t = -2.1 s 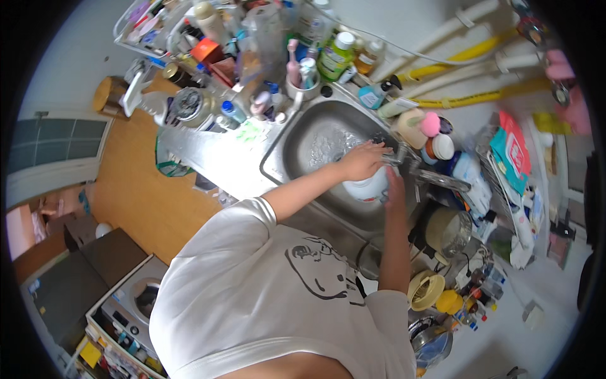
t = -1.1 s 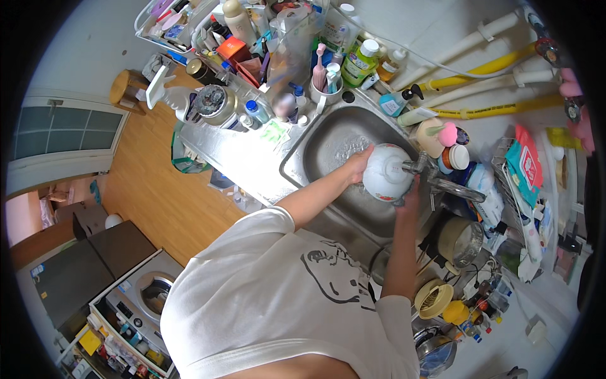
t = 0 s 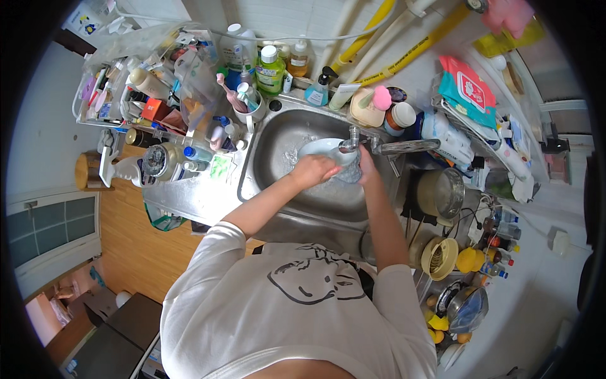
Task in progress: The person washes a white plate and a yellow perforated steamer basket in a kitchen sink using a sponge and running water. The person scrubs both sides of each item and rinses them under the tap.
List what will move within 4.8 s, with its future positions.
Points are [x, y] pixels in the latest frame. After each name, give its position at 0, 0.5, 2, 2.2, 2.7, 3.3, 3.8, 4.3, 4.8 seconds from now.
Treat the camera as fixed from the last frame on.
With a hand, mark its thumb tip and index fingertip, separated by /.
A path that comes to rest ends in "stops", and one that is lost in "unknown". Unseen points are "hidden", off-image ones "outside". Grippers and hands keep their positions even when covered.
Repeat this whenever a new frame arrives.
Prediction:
white bowl: [325, 154] [325, 152] [220, 208] [215, 205] stops
white dishcloth: [351, 171] [344, 168] [320, 163] [312, 159] [319, 155] [313, 148] [297, 150] [279, 163] [280, 173]
chrome faucet lever: [394, 168] [394, 168] [394, 168] [394, 168] [401, 160] [402, 153] stops
left hand: [338, 171]/[326, 170] [311, 162]/[304, 141] [216, 205]/[212, 202] [293, 153]/[297, 150] [322, 125]/[326, 137] [321, 137]/[328, 134] [298, 129]/[301, 139] [284, 150]/[284, 154] [285, 159]/[287, 164]
right hand: [353, 142]/[338, 148] [339, 156]/[339, 154] [332, 141]/[324, 143] [316, 143]/[312, 143] [388, 173]/[391, 168] [394, 173]/[394, 168] [429, 229]/[430, 224] [432, 265]/[444, 257] [428, 259]/[443, 250]

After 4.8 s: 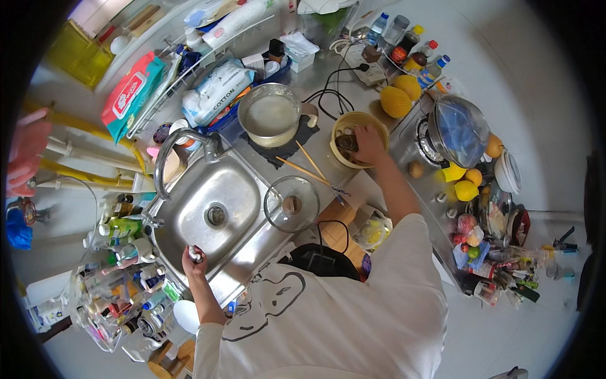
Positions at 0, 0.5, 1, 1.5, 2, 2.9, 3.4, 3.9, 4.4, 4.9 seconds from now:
white dishcloth: [195, 254] [200, 248] [201, 245] [200, 245] [199, 244] [204, 244] [208, 241] [211, 207] [228, 193] [215, 158]
left hand: [187, 245]/[191, 246] [192, 239]/[195, 239] [193, 235]/[197, 236] [193, 235]/[197, 237] [192, 233]/[196, 234] [197, 235]/[200, 235] [200, 230]/[205, 233] [223, 207]/[218, 201] [234, 194]/[232, 191] [226, 113]/[209, 107]
right hand: [357, 153]/[356, 130] [377, 133]/[378, 133] [361, 141]/[364, 140] [353, 140]/[357, 140] [351, 133]/[355, 139] [360, 127]/[363, 131] stops

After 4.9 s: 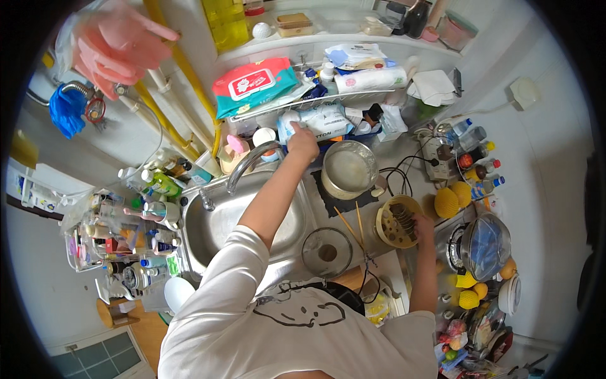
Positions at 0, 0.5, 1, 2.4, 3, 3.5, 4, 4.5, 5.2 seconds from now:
white dishcloth: [289, 180] [300, 138] [290, 142] hidden [275, 196] [285, 197] [306, 219] [258, 237] [227, 240]
single white tissue sheet: hidden hidden hidden hidden hidden hidden hidden [323, 200] [407, 257]
folded white tissues: [392, 119] [392, 119] [392, 119] [392, 119] [392, 119] [400, 119] [327, 167] [284, 206] [239, 211]
left hand: [317, 149]/[305, 134] [307, 139]/[295, 125] [297, 146]/[287, 130] [308, 155]/[303, 138] [281, 200]/[281, 189] [293, 200]/[293, 190] [316, 200]/[321, 190] [263, 219]/[266, 203] [231, 218]/[232, 207]
right hand: [415, 217]/[417, 220] [417, 220]/[418, 223] [415, 220]/[414, 224] [402, 174]/[405, 175] [407, 131]/[409, 132] [412, 115]/[413, 116] [355, 169]/[362, 158] [328, 204]/[327, 198] [417, 268]/[422, 260]

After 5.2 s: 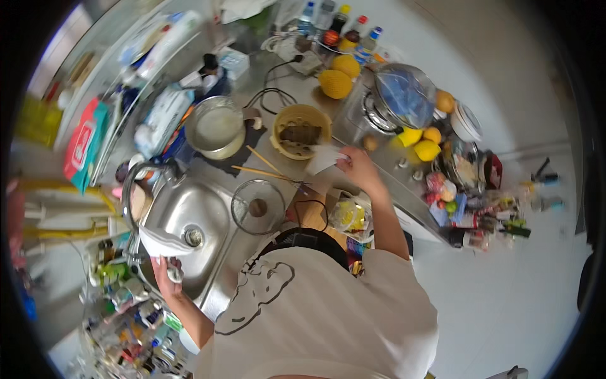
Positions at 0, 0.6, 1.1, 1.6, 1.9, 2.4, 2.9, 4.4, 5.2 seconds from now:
white dishcloth: [174, 274] [180, 261] [182, 257] [185, 257] [182, 264] [180, 273] [182, 276] [181, 270] [193, 255]
leaf-wrapped rice dumpling: [300, 135] [300, 135] [300, 135] [300, 135] [292, 134] [288, 136] [296, 142] [325, 130] [388, 156]
single white tissue sheet: [325, 158] [376, 171] [381, 160] [389, 161] stops
folded white tissues: [165, 243] [174, 228] [176, 221] [178, 221] [173, 228] [166, 240] [169, 242] [170, 235] [189, 217]
left hand: [161, 255]/[155, 246] [171, 239]/[165, 229] [172, 236]/[167, 227] [174, 235]/[169, 224] [170, 244]/[165, 233] [165, 256]/[160, 247] [168, 259]/[163, 248] [168, 253]/[164, 243] [184, 232]/[181, 223]
right hand: [342, 161]/[341, 151] [390, 165]/[391, 165] [398, 150]/[406, 146] [365, 145]/[364, 138] [302, 138]/[302, 133] [295, 134]/[298, 133] [298, 129]/[300, 130] [339, 124]/[342, 123] [395, 151]/[396, 150]

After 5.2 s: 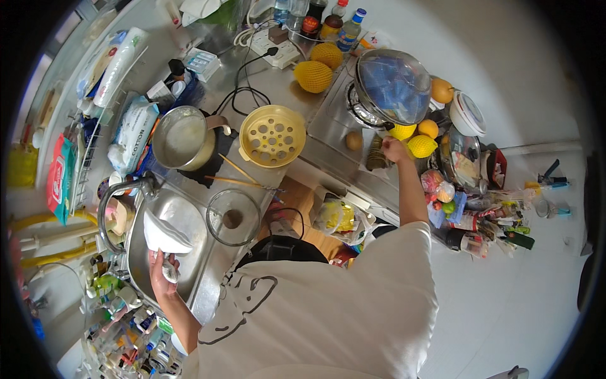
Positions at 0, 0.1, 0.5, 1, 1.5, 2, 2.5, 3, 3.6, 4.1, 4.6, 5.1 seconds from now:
white dishcloth: [170, 272] [172, 270] [195, 253] [196, 259] [166, 276] [160, 235] hidden hidden hidden hidden hidden hidden
folded white tissues: [164, 235] [165, 233] [201, 208] [197, 182] [195, 59] stops
pair of wooden chopsticks: [237, 175] [237, 175] [237, 175] [237, 175] [237, 175] [237, 175] [237, 175] [237, 175] [237, 175] [243, 175] [260, 176] [300, 95]
left hand: [159, 251]/[157, 241] [161, 251]/[158, 240] [190, 230]/[188, 213] [184, 243]/[184, 230] [153, 270]/[160, 259] [146, 237]/[156, 222] [150, 272]/[157, 253] [151, 286]/[156, 272] [162, 291]/[167, 280] [173, 272]/[181, 264] [195, 251]/[203, 246] [185, 255]/[195, 251]
right hand: [385, 146]/[386, 145] [385, 143]/[386, 143] [250, 197]/[242, 187] [208, 184]/[203, 165] [200, 64]/[198, 50] [165, 221]/[144, 212] unknown

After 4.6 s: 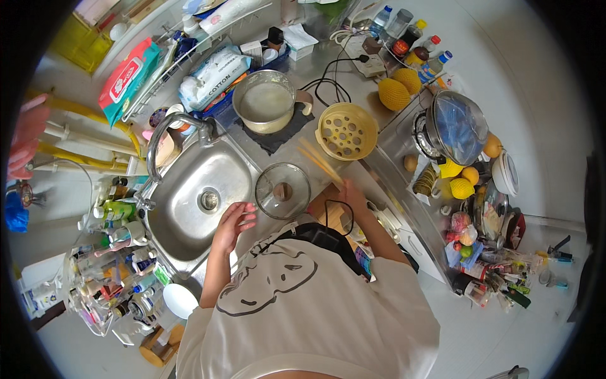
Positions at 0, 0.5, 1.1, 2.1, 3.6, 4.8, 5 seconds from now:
yellow perforated steamer basket: [347, 132] [346, 131] [229, 200] [192, 220] [190, 212] [193, 208] [193, 204]
pair of wooden chopsticks: [320, 162] [380, 105] [232, 147] [368, 123] stops
glass pot lid: [282, 190] [282, 190] [282, 190] [282, 190] [317, 152] [376, 177] [403, 211]
left hand: [240, 206]/[249, 204] [231, 206]/[241, 206] [212, 224]/[213, 215] [192, 244]/[196, 240] [190, 238]/[197, 233] [191, 230]/[199, 227] [191, 225]/[199, 224]
right hand: [341, 186]/[345, 178] [372, 129]/[378, 129] [258, 186]/[263, 178] [372, 152]/[380, 140] [325, 155]/[330, 157] [379, 175]/[384, 178] [409, 205]/[413, 210]

